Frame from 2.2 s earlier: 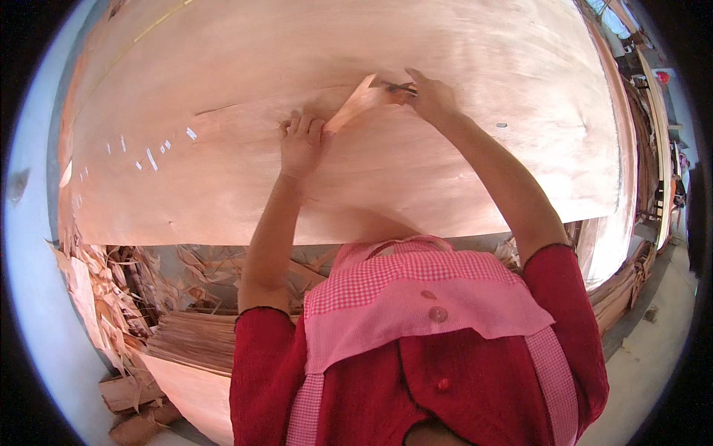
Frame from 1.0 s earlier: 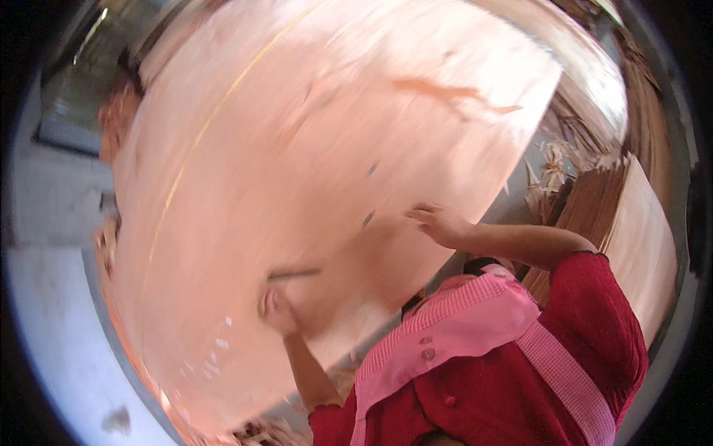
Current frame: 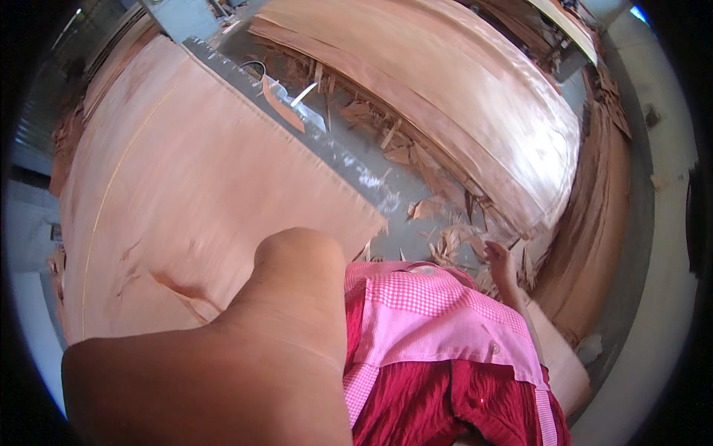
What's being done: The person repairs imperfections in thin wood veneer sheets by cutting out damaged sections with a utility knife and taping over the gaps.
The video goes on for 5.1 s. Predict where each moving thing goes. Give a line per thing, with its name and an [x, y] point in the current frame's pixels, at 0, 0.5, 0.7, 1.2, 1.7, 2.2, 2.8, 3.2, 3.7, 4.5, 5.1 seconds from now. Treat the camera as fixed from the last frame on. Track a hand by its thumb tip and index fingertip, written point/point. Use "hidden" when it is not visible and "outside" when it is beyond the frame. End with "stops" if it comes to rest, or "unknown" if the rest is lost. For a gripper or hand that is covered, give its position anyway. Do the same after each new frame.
long white tape strip: [304, 94] [304, 94] [304, 94] [312, 46] [279, 66] [248, 78] [320, 108] [448, 215] [356, 297] [258, 384] [221, 415]
left hand: outside [400, 29]/[418, 101] [348, 65]/[342, 58] [317, 86]/[315, 86] [285, 77]/[286, 80] [265, 95]/[269, 101] [429, 178]/[429, 184] [457, 224]/[454, 233] [440, 374]/[435, 381] outside outside
right hand: [488, 250]/[487, 243] [423, 108]/[418, 104] [335, 97]/[325, 90] [317, 13]/[321, 24] [282, 60]/[286, 62] [257, 81]/[251, 85] [319, 106]/[320, 108] [444, 209]/[444, 219] [361, 292]/[362, 294] [261, 385]/[264, 384] [220, 416]/[223, 415]

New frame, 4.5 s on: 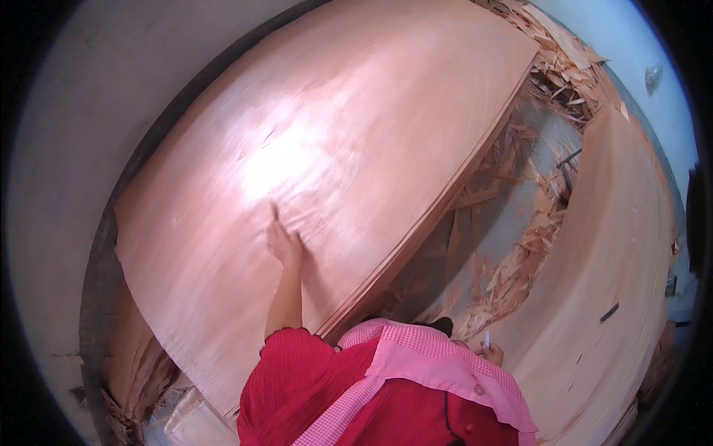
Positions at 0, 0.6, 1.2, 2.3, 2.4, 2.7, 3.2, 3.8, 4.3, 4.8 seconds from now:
long white tape strip: [487, 340] [535, 245] [547, 203] [549, 136] [546, 123] [460, 56] [398, 54] [396, 48] [401, 40] [401, 40]
small thin veneer sliver: hidden hidden [353, 60] [336, 63] [347, 62] [359, 67] [359, 67] [362, 69] [366, 60] [370, 58]
left hand: [298, 231]/[277, 220] [426, 135]/[423, 126] [362, 57]/[360, 59] [333, 57]/[335, 59] [334, 57]/[336, 59] [342, 65]/[336, 62] [351, 66]/[334, 60] [350, 66]/[336, 62] [363, 56]/[361, 57] [367, 55]/[367, 54]
right hand: [484, 346]/[481, 345] [539, 246]/[535, 246] [549, 195]/[546, 195] [544, 128]/[543, 130] [543, 117]/[542, 118] [457, 50]/[456, 54] [370, 59]/[368, 56] [374, 62]/[374, 62] [375, 50]/[377, 50] [377, 51]/[377, 51]

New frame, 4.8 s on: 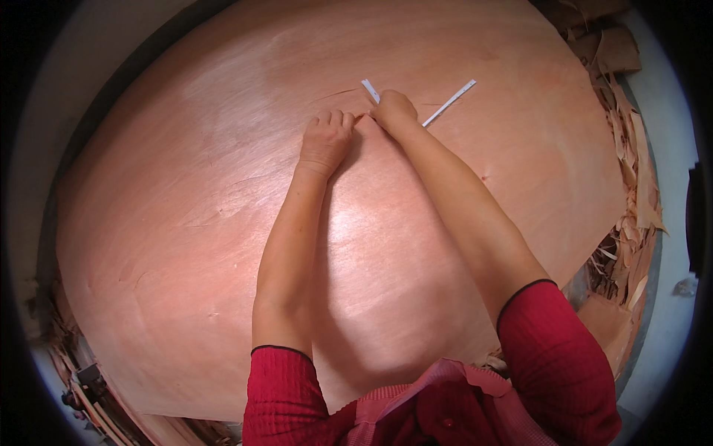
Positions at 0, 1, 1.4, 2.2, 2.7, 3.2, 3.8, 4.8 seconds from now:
long white tape strip: [441, 109] [510, 107] [509, 105] [516, 371] [482, 442] outside outside outside
small thin veneer sliver: [361, 116] [443, 104] [442, 101] hidden hidden outside hidden hidden
left hand: [345, 126]/[344, 124] [426, 105]/[422, 106] [425, 104]/[426, 101] [473, 387]/[486, 377] [499, 437]/[502, 436] outside outside outside
right hand: [379, 113]/[381, 108] [465, 101]/[471, 102] [468, 98]/[470, 100] [512, 372]/[520, 364] [475, 445]/[482, 437] outside outside outside

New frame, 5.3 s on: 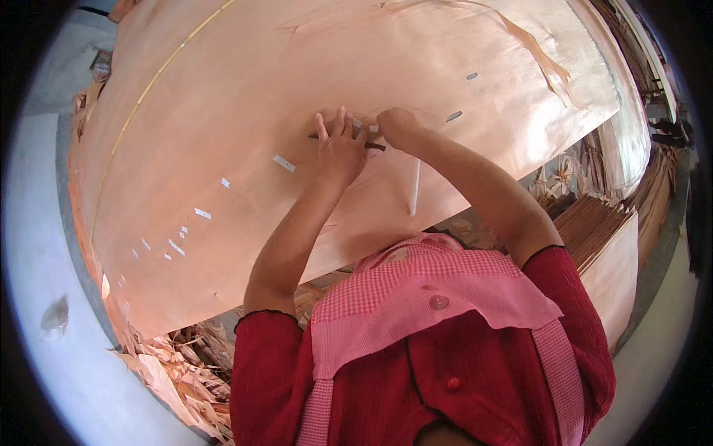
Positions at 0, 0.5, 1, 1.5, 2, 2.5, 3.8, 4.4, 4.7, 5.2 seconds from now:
black utility knife: [359, 143] [408, 152] [483, 134] [390, 149] [348, 149] [582, 60] [502, 74] [477, 83] [467, 88] [472, 65]
long white tape strip: [417, 176] [458, 199] [488, 165] [444, 171] [411, 183] [577, 82] [573, 48] stops
long ragged veneer strip: [533, 47] [533, 47] [533, 47] [533, 47] [533, 47] [533, 47] [502, 86] [520, 81] [528, 79] [528, 79]
left hand: [373, 151]/[368, 128] [419, 177]/[427, 161] [489, 157]/[497, 142] [336, 162]/[325, 149] [346, 171]/[331, 151] [358, 134]/[353, 124] [468, 108]/[467, 100] [441, 99]/[425, 85] [443, 97]/[424, 88] [459, 86]/[423, 89]
right hand: [378, 125]/[384, 124] [421, 163]/[418, 170] [471, 125]/[461, 136] [379, 164]/[373, 158] [338, 158]/[334, 141] [569, 72]/[566, 73] [486, 72]/[481, 73] [476, 84]/[461, 75] [473, 94]/[459, 84] [475, 64]/[462, 64]

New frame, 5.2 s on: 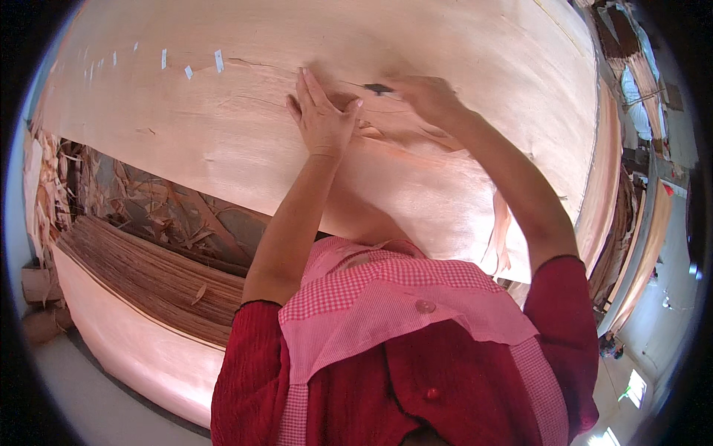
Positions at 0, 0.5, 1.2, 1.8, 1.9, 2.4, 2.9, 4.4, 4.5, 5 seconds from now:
black utility knife: [381, 88] [374, 82] [429, 120] [375, 228] [453, 187] [491, 169] [411, 143] [482, 140] [469, 144] [311, 127]
long white tape strip: [547, 195] [547, 195] [547, 195] [547, 195] [547, 195] [492, 179] [407, 140] [454, 185] stops
long ragged veneer strip: [407, 134] [407, 134] [407, 134] [358, 184] [334, 173] [334, 173] [334, 173] [326, 176] [326, 168] [311, 119]
left hand: [358, 102]/[306, 72] [357, 102]/[301, 76] [358, 95]/[339, 62] [358, 105]/[360, 99] [356, 110]/[357, 102] [361, 123]/[369, 106] [372, 120]/[388, 104] [289, 204]/[300, 175] [297, 193]/[305, 160] [270, 113]/[271, 98]
right hand: [396, 96]/[384, 86] [365, 89]/[356, 84] [430, 128]/[436, 118] [393, 217]/[387, 205] [455, 188]/[452, 178] [484, 176]/[485, 173] [394, 123]/[392, 130] [479, 142]/[486, 143] [458, 146]/[466, 145] [316, 134]/[314, 120]

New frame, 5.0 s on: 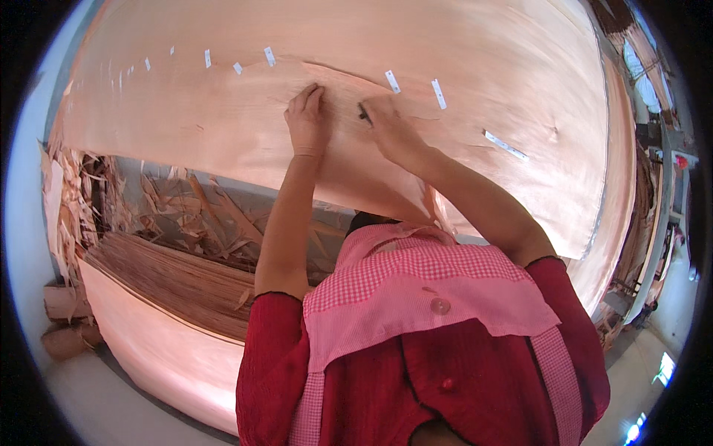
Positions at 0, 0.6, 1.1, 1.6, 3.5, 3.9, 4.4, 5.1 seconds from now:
black utility knife: [365, 114] [434, 114] [372, 83] [441, 119] [492, 137] [410, 141] [408, 164] [362, 116]
long white tape strip: [505, 145] [505, 145] [505, 145] [505, 145] [488, 160] [391, 118] [394, 132] [328, 102]
long ragged veneer strip: [356, 111] [383, 122] [383, 122] [383, 122] [373, 137] [351, 141] stops
left hand: [323, 104]/[322, 90] [354, 109]/[320, 83] [354, 112]/[307, 82] [352, 111]/[341, 91] [369, 130]/[380, 113] [373, 127]/[388, 119] [378, 133]/[396, 123] [321, 124]/[333, 109]
right hand: [371, 119]/[366, 108] [437, 115]/[415, 106] [363, 89]/[357, 86] [445, 131]/[449, 114] [484, 148]/[491, 151] [398, 126]/[395, 132] [395, 149]/[397, 153] [342, 115]/[345, 124]

